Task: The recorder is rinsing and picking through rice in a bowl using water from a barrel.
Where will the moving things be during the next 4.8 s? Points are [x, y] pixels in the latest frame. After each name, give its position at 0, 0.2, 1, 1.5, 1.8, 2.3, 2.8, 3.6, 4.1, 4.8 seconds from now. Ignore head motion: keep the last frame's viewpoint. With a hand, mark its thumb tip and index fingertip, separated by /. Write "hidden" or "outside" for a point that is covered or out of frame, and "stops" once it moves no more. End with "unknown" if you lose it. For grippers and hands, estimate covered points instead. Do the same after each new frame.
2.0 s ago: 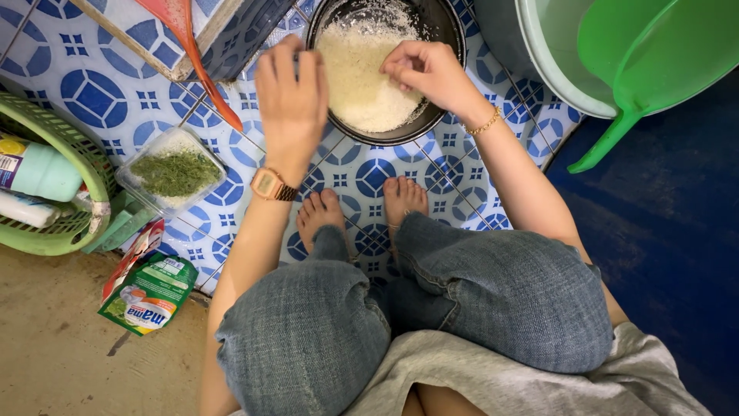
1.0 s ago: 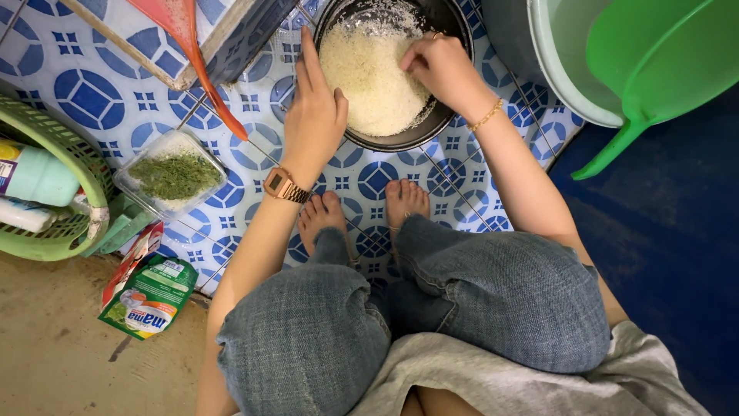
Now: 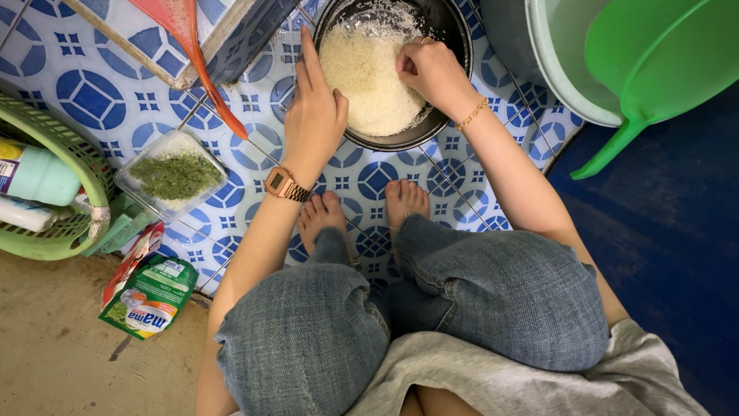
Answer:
left hand: [334, 89]/[301, 34] [335, 89]/[300, 32] [385, 87]/[384, 75] [382, 84]/[375, 77] [379, 85]/[372, 78] [331, 73]/[321, 70] [305, 67]/[293, 52] [335, 103]/[311, 31] stops
right hand: [403, 74]/[401, 69] [399, 74]/[398, 68] [394, 82]/[386, 80] [390, 79]/[384, 79] [390, 77]/[382, 79] [400, 63]/[393, 63] [400, 73]/[406, 67] [337, 96]/[329, 64] [396, 75]/[392, 67] [407, 112]/[398, 111]

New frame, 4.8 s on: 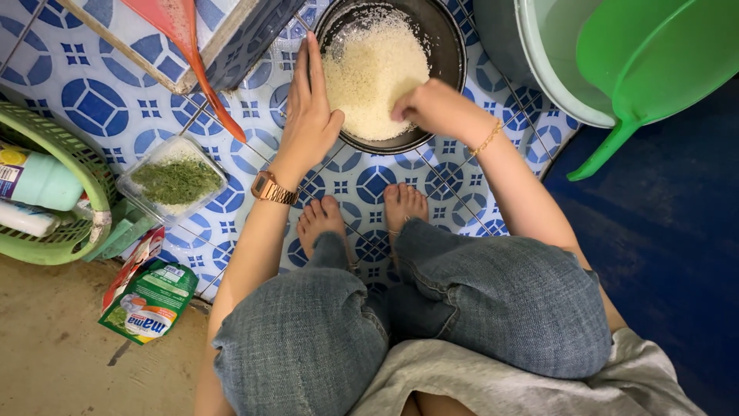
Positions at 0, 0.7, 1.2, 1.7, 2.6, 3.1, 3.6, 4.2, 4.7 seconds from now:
left hand: [335, 109]/[310, 38] [335, 107]/[310, 40] [336, 110]/[299, 45] [339, 117]/[307, 53] [338, 117]/[309, 55] [337, 117]/[311, 57] [335, 116]/[308, 56] [336, 115]/[309, 57] [338, 107]/[291, 46]
right hand: [404, 116]/[394, 115] [418, 105]/[392, 109] [382, 110]/[351, 83] [426, 112]/[401, 115] [408, 85]/[414, 38] [382, 112]/[394, 80] [391, 47]/[396, 41] [385, 40]/[393, 34] [385, 59]/[389, 60]

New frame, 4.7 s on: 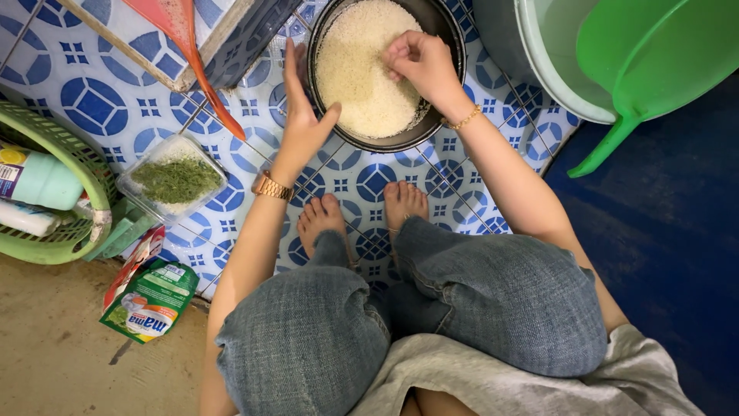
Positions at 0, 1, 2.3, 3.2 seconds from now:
left hand: [339, 105]/[292, 44] [352, 89]/[345, 84] [298, 92]/[283, 59] [358, 93]/[349, 74]
right hand: [386, 57]/[390, 57] [371, 84]/[365, 87] [355, 26]/[356, 18] [372, 79]/[364, 81]

